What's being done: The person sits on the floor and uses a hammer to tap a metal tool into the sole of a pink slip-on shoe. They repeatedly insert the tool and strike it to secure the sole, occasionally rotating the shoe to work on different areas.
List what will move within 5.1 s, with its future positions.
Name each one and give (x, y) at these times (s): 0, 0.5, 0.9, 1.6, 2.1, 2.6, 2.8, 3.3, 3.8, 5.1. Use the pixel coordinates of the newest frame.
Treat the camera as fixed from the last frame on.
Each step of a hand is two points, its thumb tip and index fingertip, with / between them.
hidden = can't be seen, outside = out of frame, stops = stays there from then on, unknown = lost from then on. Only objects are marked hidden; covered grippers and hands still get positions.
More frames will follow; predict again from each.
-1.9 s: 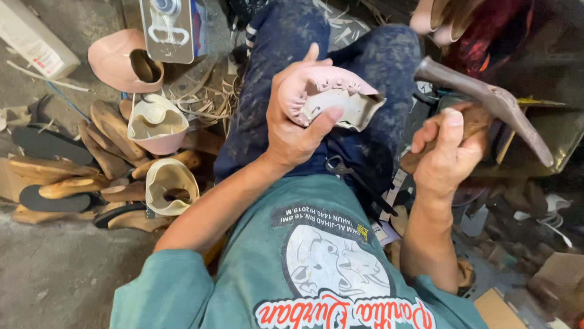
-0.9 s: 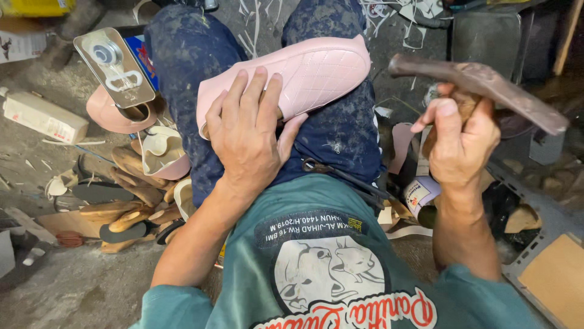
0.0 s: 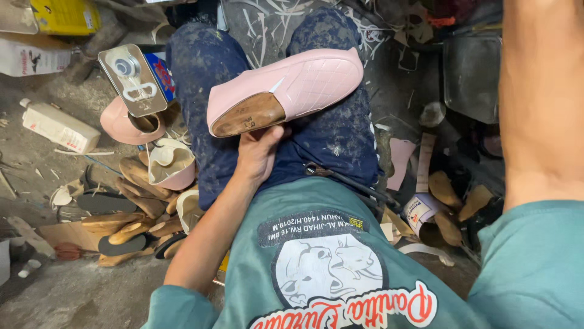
pink slip-on shoe on wooden last: (286, 91) (261, 86) (267, 88) (268, 90) (267, 90) (271, 110) (264, 122) (283, 108) (282, 110) (237, 115)
black-handled metal pincers: (347, 182) (347, 182) (347, 182) (347, 182) (347, 182) (347, 182) (347, 182) (347, 182) (347, 182) (341, 145)
left hand: (289, 137)/(279, 121) (226, 85)/(272, 50) (232, 86)/(278, 59) (228, 88)/(278, 59) (229, 88)/(280, 60) (235, 125)/(253, 73) (177, 136)/(235, 77) (280, 129)/(283, 101) (277, 132)/(286, 101) (218, 138)/(223, 82)

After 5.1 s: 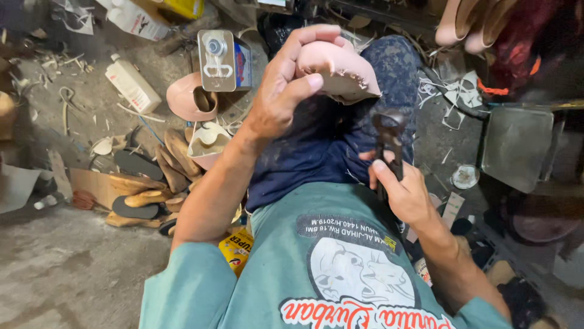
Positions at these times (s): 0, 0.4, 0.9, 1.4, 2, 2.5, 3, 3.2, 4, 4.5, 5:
pink slip-on shoe on wooden last: (338, 71) (344, 69) (360, 79) (371, 94) (329, 52) (311, 62) (344, 72) (345, 77) (356, 98) (350, 85) (344, 78)
black-handled metal pincers: (389, 154) (359, 113) (409, 127) (413, 154) (386, 126) (370, 140) (376, 146) (367, 162) (376, 169) (365, 151) (359, 138)
left hand: (319, 83)/(335, 44) (319, 78)/(334, 50) (353, 103)/(367, 69) (364, 129)/(376, 94) (306, 37)/outside (267, 45)/(265, 11) (345, 84)/(325, 36) (348, 100)/(337, 51) (358, 141)/(354, 105) (349, 123)/(345, 97) (339, 111)/(334, 72)
right hand: (379, 171)/(373, 184) (361, 145)/(342, 127) (423, 160)/(398, 144) (429, 192)/(426, 181) (374, 150)/(367, 140) (364, 168)/(357, 159) (370, 176)/(357, 149) (365, 185)/(337, 161) (378, 207)/(367, 194) (363, 179)/(352, 163) (358, 154)/(357, 144)

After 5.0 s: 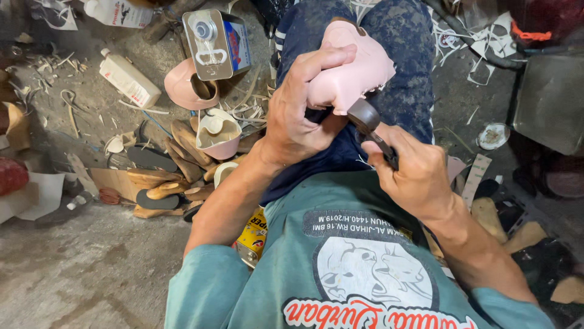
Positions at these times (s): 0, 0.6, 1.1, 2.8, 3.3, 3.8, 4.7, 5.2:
pink slip-on shoe on wooden last: (351, 68) (346, 84) (342, 66) (342, 71) (354, 69) (353, 68) (348, 70) (343, 71)
cobbler's hammer with wooden handle: hidden hidden hidden hidden (409, 4) (434, 86) (407, 89) (387, 69)
black-handled metal pincers: (374, 133) (363, 148) (351, 107) (405, 175) stops
left hand: (348, 106)/(338, 63) (332, 125)/(335, 90) (309, 89)/(311, 54) (332, 69)/(309, 25) (338, 72)/(316, 22) (345, 60)/(312, 16) (344, 80)/(331, 38) (348, 76)/(329, 39)
right hand: (374, 150)/(372, 138) (377, 166)/(375, 146) (367, 141)/(352, 115) unknown

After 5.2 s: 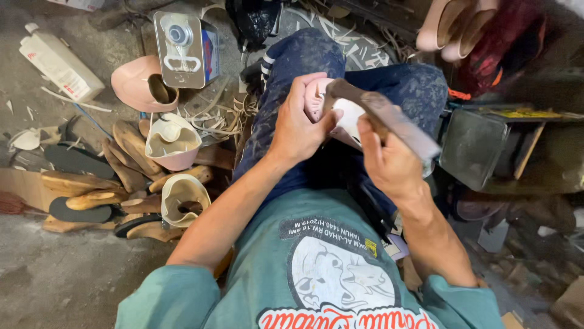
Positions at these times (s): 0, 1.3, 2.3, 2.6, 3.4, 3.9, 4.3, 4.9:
pink slip-on shoe on wooden last: (338, 111) (338, 113) (334, 102) (328, 103) (322, 96) (320, 95) (328, 92) (329, 103)
cobbler's hammer with wooden handle: (380, 119) (417, 107) (444, 84) (437, 82) (408, 87) (366, 85) (327, 135) (435, 103)
left hand: (343, 118)/(328, 80) (323, 125)/(321, 81) (309, 86)/(309, 76) (308, 97)/(306, 79) (306, 98)/(306, 74) (313, 103)/(309, 75) (313, 100)/(313, 79) (313, 104)/(311, 86)
right hand: (371, 129)/(376, 123) (398, 110)/(392, 113) (426, 91)/(424, 96) (418, 91)/(420, 95) (373, 100)/(387, 95) (327, 97)/(333, 84) (323, 124)/(333, 119) (405, 107)/(411, 111)

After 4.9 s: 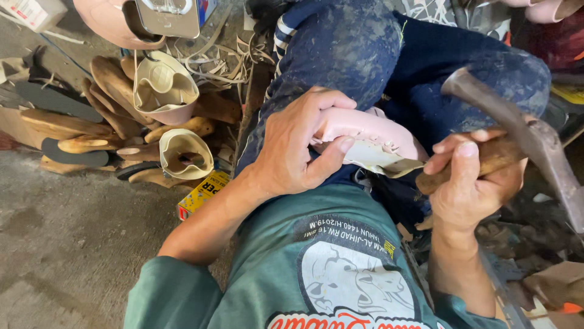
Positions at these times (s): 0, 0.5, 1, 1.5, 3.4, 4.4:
pink slip-on shoe on wooden last: (370, 142) (374, 140) (370, 147) (370, 155) (369, 150) (409, 161)
cobbler's hammer with wooden handle: (513, 148) (486, 169) (486, 200) (523, 199) (436, 190) (530, 196)
left hand: (347, 142)/(348, 107) (353, 147)/(354, 111) (354, 149)/(353, 114) (347, 158)/(351, 116) (363, 159)/(346, 86) (437, 235)/(460, 213)
right hand: (469, 144)/(474, 143) (453, 172)/(443, 168) (451, 199)/(437, 199) (448, 172)/(486, 176) (415, 199)/(426, 152) (512, 199)/(516, 187)

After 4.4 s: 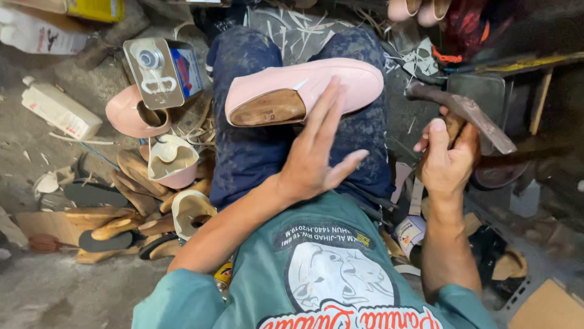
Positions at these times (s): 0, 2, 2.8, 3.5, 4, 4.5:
pink slip-on shoe on wooden last: (304, 91) (290, 95) (290, 101) (294, 103) (290, 98) (290, 98)
left hand: (370, 159)/(349, 111) (255, 98)/(300, 54) (265, 96)/(302, 73) (256, 94)/(307, 70) (268, 89)/(305, 84) (263, 88)/(302, 77)
right hand: (442, 126)/(445, 118) outside (361, 61)/(359, 52) (362, 62)/(361, 54) (340, 121)/(332, 113) (357, 111)/(356, 92)

